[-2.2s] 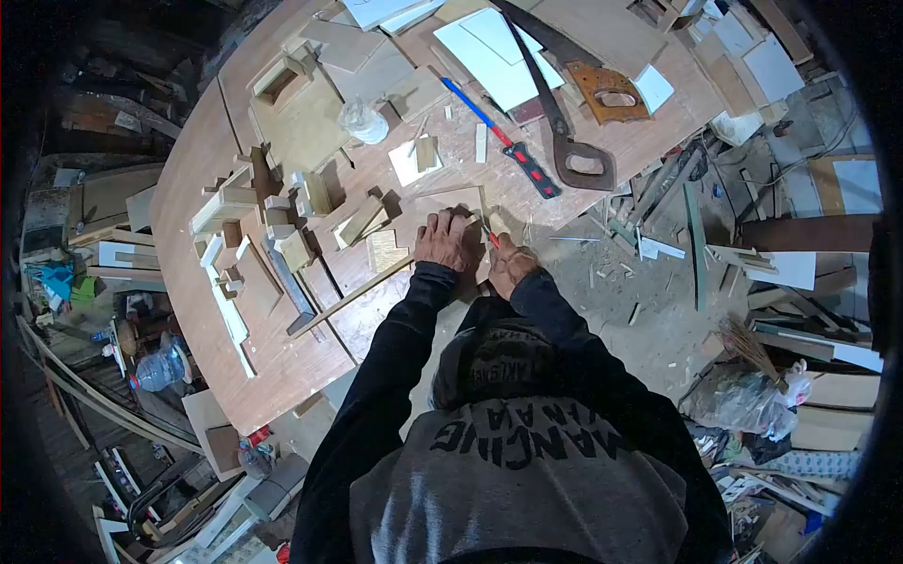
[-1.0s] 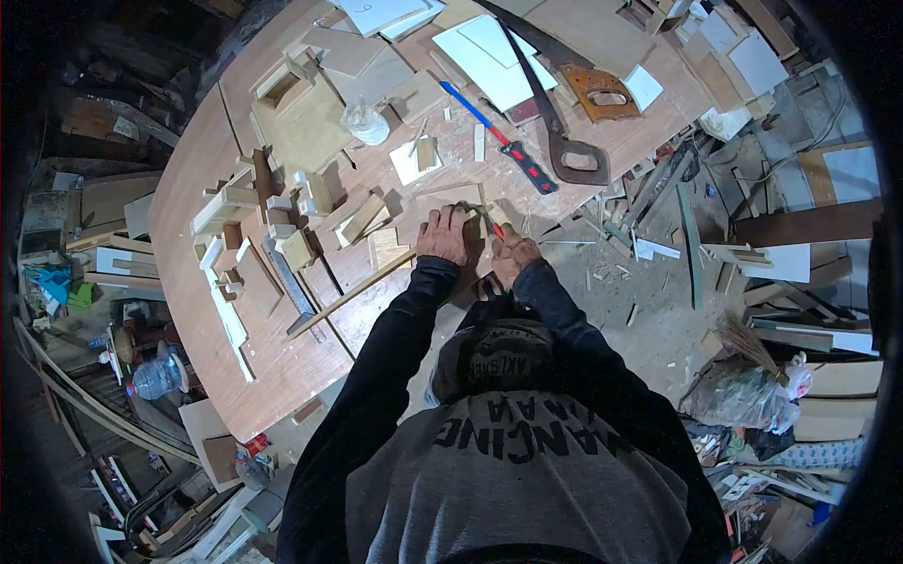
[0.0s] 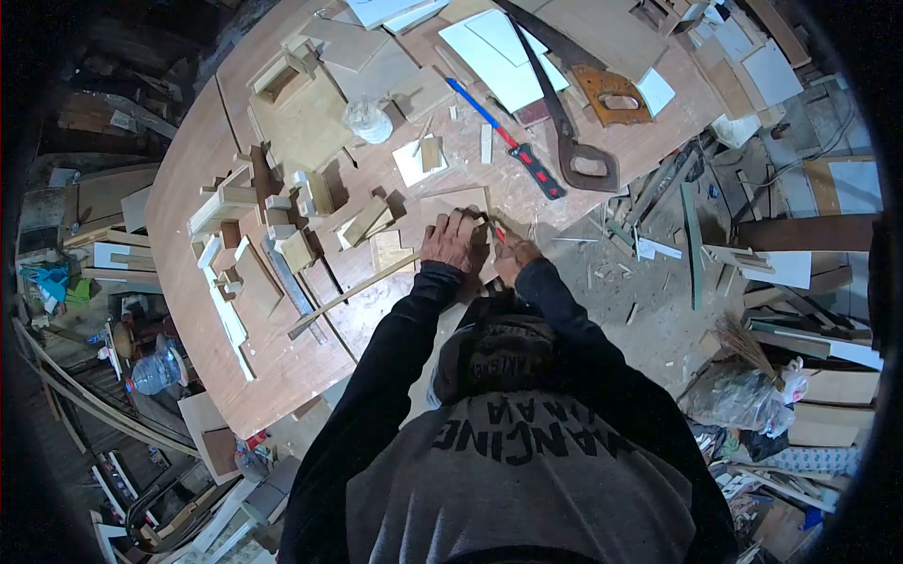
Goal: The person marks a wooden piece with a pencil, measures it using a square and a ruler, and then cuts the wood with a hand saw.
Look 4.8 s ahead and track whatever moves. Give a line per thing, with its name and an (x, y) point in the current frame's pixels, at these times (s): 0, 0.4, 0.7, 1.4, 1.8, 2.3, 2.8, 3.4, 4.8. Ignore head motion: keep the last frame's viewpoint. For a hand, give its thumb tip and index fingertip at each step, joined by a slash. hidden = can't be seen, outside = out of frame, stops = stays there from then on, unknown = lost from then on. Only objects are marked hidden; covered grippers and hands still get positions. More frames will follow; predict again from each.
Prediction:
red utility knife: (499, 233) (500, 239) (493, 233) (495, 238) (502, 240) (495, 236) (513, 248) (496, 237) (497, 238)

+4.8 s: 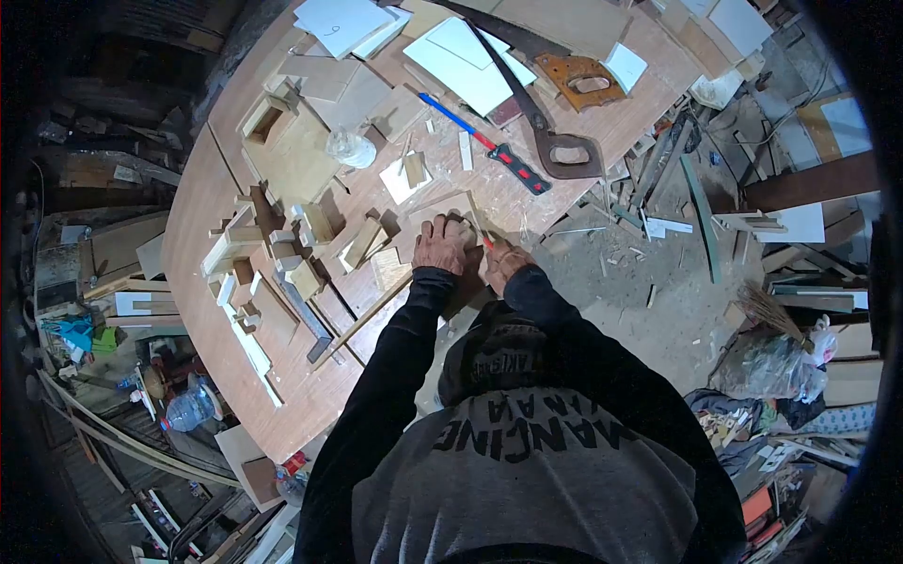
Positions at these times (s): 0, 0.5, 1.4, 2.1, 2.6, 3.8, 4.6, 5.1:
red utility knife: (488, 241) (506, 223) (499, 238) (495, 240) (494, 241) (497, 216) (473, 186) (393, 207)
long wooden strip: (387, 298) (387, 298) (391, 302) (396, 301) (397, 303) (398, 301) (407, 287) (407, 287)
left hand: (461, 244)/(455, 220) (460, 238)/(445, 220) (466, 238)/(455, 222) (465, 246)/(462, 231) (464, 242)/(459, 229) (466, 256)/(457, 231) (352, 251)/(334, 231) (234, 331)/(228, 315)
right hand: (485, 256)/(491, 244) (492, 237)/(493, 229) (496, 245)/(502, 242) (491, 254)/(491, 244) (497, 246)/(500, 234) (477, 228)/(486, 232) (475, 194)/(483, 188) (407, 219)/(395, 202)

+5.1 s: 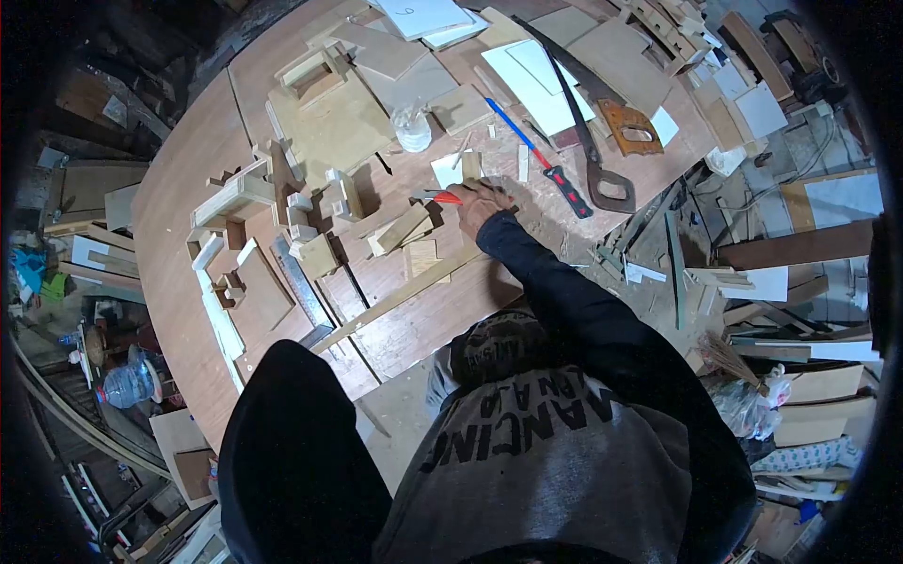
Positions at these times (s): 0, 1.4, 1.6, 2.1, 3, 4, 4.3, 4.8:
metal try square: (303, 296) (303, 296) (303, 296) (303, 296) (301, 283) (273, 281) (312, 253) (361, 242)
short dark green pencil: hidden hidden hidden hidden (521, 96) hidden hidden (420, 208)
left hand: (324, 275)/(316, 250) (261, 316)/(277, 280) (249, 339)/(268, 300) (227, 385)/(250, 335) (320, 302)/(306, 312) (306, 296)/(298, 307) (348, 283)/(336, 292) (390, 280)/(374, 285)
right hand: (465, 212)/(454, 193) (529, 156)/(535, 143) (531, 157)/(533, 146) (523, 145)/(534, 133) (520, 115)/(526, 114) (655, 287)/(649, 272) (414, 167)/(405, 146) (435, 219)/(417, 204)

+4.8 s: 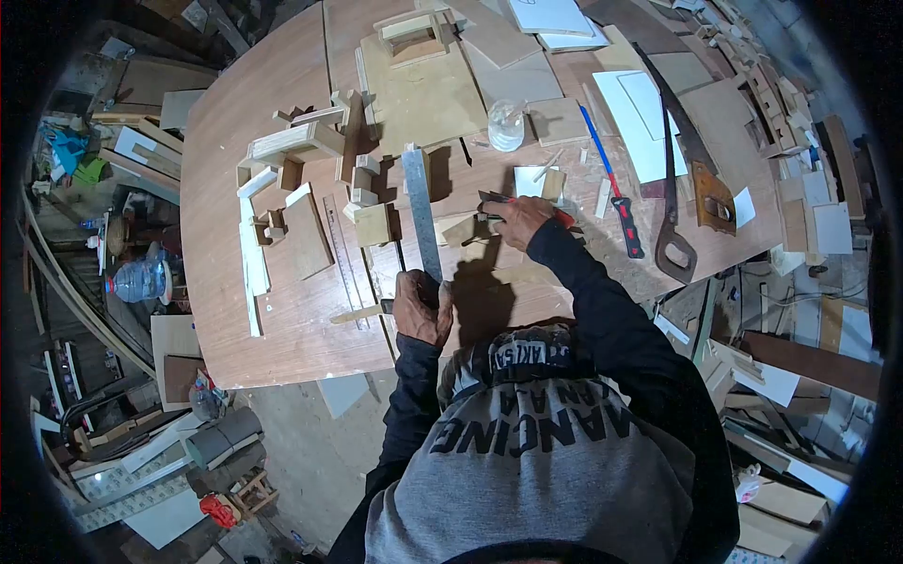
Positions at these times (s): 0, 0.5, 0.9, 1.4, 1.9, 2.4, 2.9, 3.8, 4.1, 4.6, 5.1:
metal try square: (425, 233) (495, 239) (491, 232) (490, 227) (490, 230) (486, 243) stops
short dark green pencil: (492, 214) (588, 260) (591, 257) (602, 259) (606, 267) (605, 270) (602, 272) (600, 250) (625, 245) (548, 261) (521, 256)
short flat wooden piece: (487, 226) (556, 266) (558, 262) (562, 260) (562, 260) (569, 256) (571, 254) (563, 256) (565, 258) (531, 268) (543, 264)
left hand: (444, 282)/(427, 282) (491, 286)/(475, 275) (487, 275)/(472, 261) (489, 273)/(474, 258) (491, 272)/(478, 256) (549, 277)/(555, 247) (552, 275)/(560, 247) (553, 308)/(560, 263) (548, 321)/(554, 268) (551, 323)/(552, 289) (555, 322)/(548, 315)
right hand: (505, 230)/(491, 209) (583, 273)/(578, 250) (585, 271)/(580, 245) (590, 271)/(591, 244) (597, 263)/(598, 248) (595, 264)/(601, 249) (593, 264)/(598, 257) (589, 249)/(594, 253) (607, 241)/(605, 245) (536, 257)/(539, 245) (521, 246)/(521, 238)

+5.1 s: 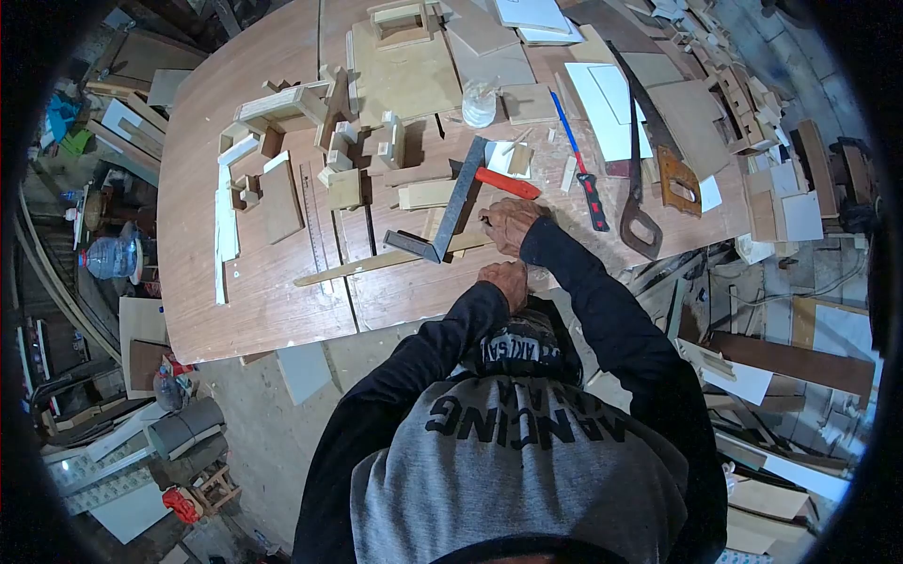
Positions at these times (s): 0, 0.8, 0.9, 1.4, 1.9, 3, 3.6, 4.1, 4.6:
long wooden strip: (423, 251) (411, 255) (411, 255) (411, 255) (411, 255) (411, 255) (446, 245) (506, 225) (552, 231)
metal try square: (453, 209) (457, 202) (456, 201) (458, 200) (460, 197) (473, 197) (569, 208) (519, 184) (509, 172)
short dark green pencil: (487, 221) (553, 233) (567, 222) (625, 201) (566, 499) (549, 269) (596, 286) (582, 260) (603, 251)
short flat wooden piece: (509, 228) (530, 218) (549, 204) (582, 199) (582, 199) (582, 199) hidden hidden hidden
left hand: (520, 286)/(513, 281) (457, 239)/(443, 221) (455, 237)/(440, 218) (455, 237)/(441, 216) (451, 229)/(440, 211) (493, 231)/(489, 231) (472, 252)/(472, 227) (514, 230)/(520, 209) (557, 228)/(561, 226)
right hand: (487, 210)/(488, 204) (543, 234)/(539, 210) (559, 220)/(558, 199) (646, 167)/(617, 173) (613, 387)/(628, 400) (529, 263)/(531, 264) (575, 268)/(571, 274) (558, 239)/(555, 252) (579, 227)/(577, 245)

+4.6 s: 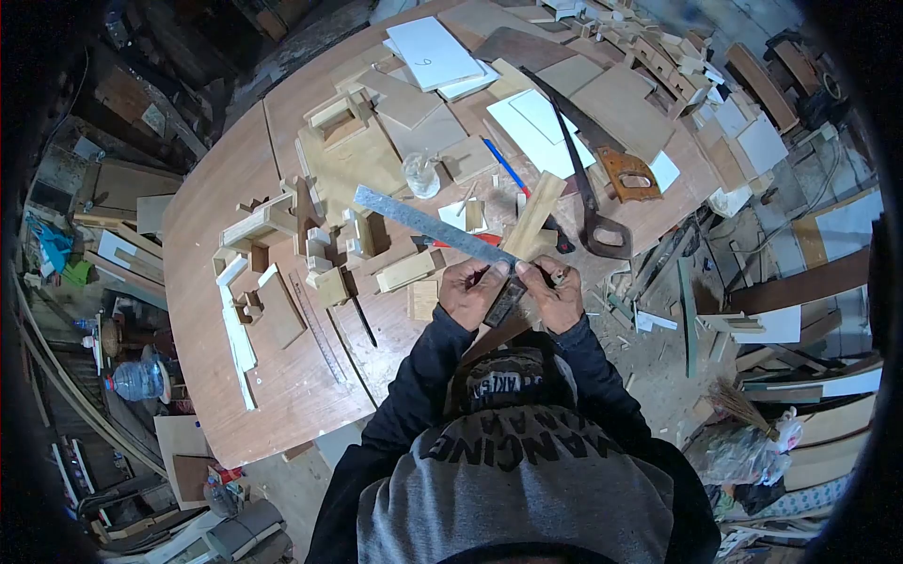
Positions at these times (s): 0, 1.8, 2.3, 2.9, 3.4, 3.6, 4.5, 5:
long wooden strip: (497, 278) (510, 243) (511, 245) (483, 265) (478, 267) (475, 270) (472, 278) (475, 279)
short dark green pencil: (552, 278) (556, 273) (556, 273) (548, 263) (539, 265) (542, 265) (541, 268) (530, 268)
left hand: (503, 272)/(506, 269) (509, 254)/(510, 260) (511, 253)/(513, 260) (500, 256)/(502, 259) (498, 259)/(502, 258) stops
right hand: (522, 265)/(527, 281) (533, 254)/(532, 269) (533, 255)/(532, 265) (568, 263)/(563, 257) (546, 267)/(542, 262) (553, 271)/(549, 263) (551, 280)/(548, 268) (539, 274)/(534, 265)

